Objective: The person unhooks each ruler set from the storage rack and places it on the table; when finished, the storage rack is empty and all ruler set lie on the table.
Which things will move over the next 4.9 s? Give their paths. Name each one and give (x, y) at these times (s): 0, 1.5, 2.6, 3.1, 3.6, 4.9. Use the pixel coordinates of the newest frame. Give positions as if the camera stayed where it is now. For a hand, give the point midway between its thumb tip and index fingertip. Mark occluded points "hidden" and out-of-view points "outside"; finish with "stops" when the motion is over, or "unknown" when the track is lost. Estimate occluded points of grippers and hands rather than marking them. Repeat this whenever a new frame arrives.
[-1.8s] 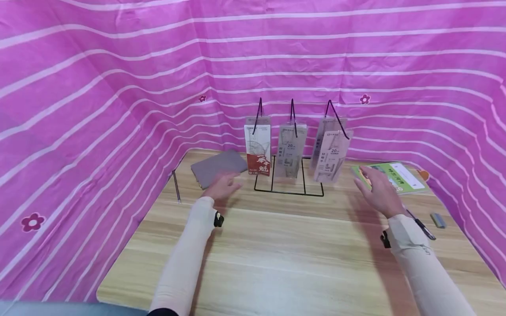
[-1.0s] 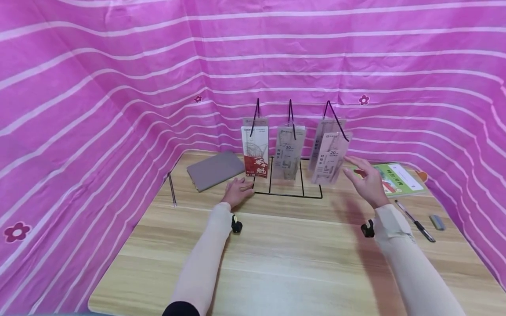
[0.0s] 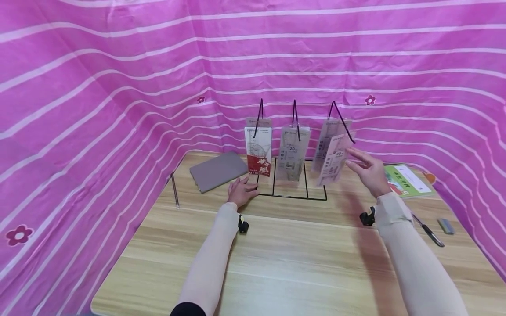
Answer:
pink ruler set packet: (334, 160) (340, 170) (350, 192) (351, 226) (366, 248) (364, 252)
right hand: (346, 156) (347, 160) (360, 179) (352, 207) (365, 231) (353, 167)

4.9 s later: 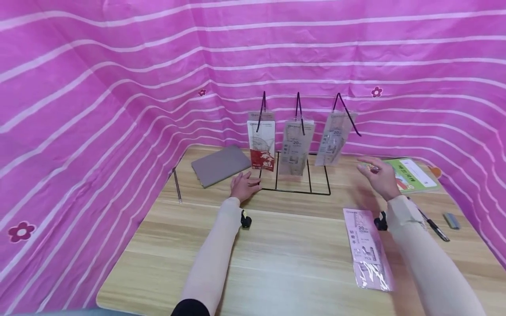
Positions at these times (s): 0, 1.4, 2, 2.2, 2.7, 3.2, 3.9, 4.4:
clear ruler set packet with pale blue label: (335, 139) (334, 139) (336, 146) (337, 150) (342, 158) (347, 168) (353, 178) (345, 197)
right hand: (358, 162) (344, 129) (344, 131) (346, 133) (351, 141) (356, 150) (363, 161) (354, 175)

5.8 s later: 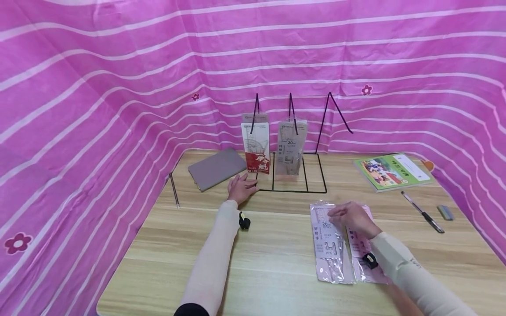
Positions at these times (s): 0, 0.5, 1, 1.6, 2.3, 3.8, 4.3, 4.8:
clear ruler set packet with grey label: (291, 147) (291, 147) (291, 147) (290, 149) (292, 156) (300, 180) (301, 215) (297, 238)
right hand: (329, 219) (317, 164) (301, 146) (296, 143) (298, 148) (307, 165) (306, 192) (298, 215)

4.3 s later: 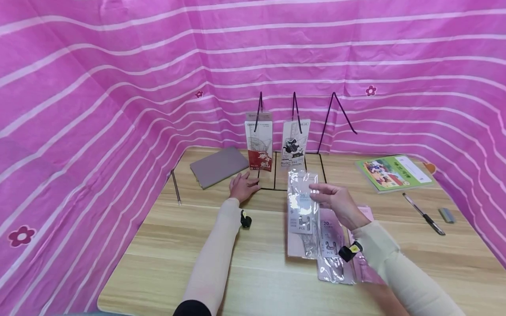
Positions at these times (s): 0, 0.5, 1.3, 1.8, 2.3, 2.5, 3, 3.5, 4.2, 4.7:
clear ruler set packet with grey label: (303, 214) (299, 238) (297, 242) stops
white ruler set packet with black cats: (294, 145) (294, 145) (294, 145) (294, 145) (295, 145) (295, 145) (294, 152) (296, 161) (298, 169) (299, 173)
right hand: (308, 191) (300, 215) (299, 215) (306, 157) (304, 139) (303, 137) (302, 141) (303, 147) (306, 154) (307, 157)

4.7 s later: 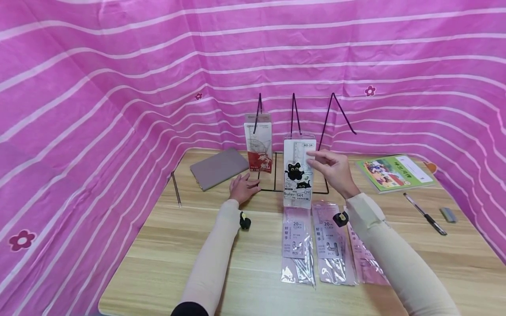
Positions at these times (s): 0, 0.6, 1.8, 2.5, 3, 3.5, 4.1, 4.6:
white ruler set packet with black cats: (298, 174) (295, 191) (262, 242) stops
left hand: (257, 184) (257, 184) (257, 184) (256, 184) (257, 184) (257, 184) (239, 157) (248, 140)
right hand: (307, 158) (302, 172) (266, 222) (305, 187) (326, 181) (323, 186) stops

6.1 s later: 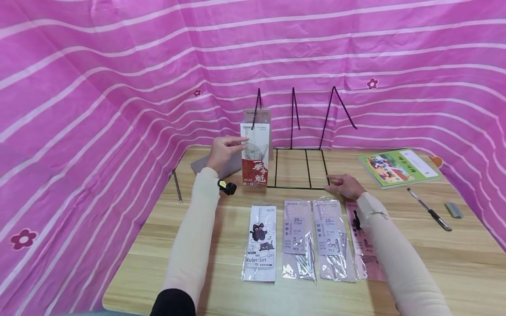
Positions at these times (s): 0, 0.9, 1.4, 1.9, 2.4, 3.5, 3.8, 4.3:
red and white ruler set packet: (255, 155) (250, 168) (245, 177) (238, 200) (230, 222) (229, 231) stops
left hand: (245, 142) (238, 152) (233, 160) (228, 180) (224, 201) (224, 209) (227, 186) (239, 143)

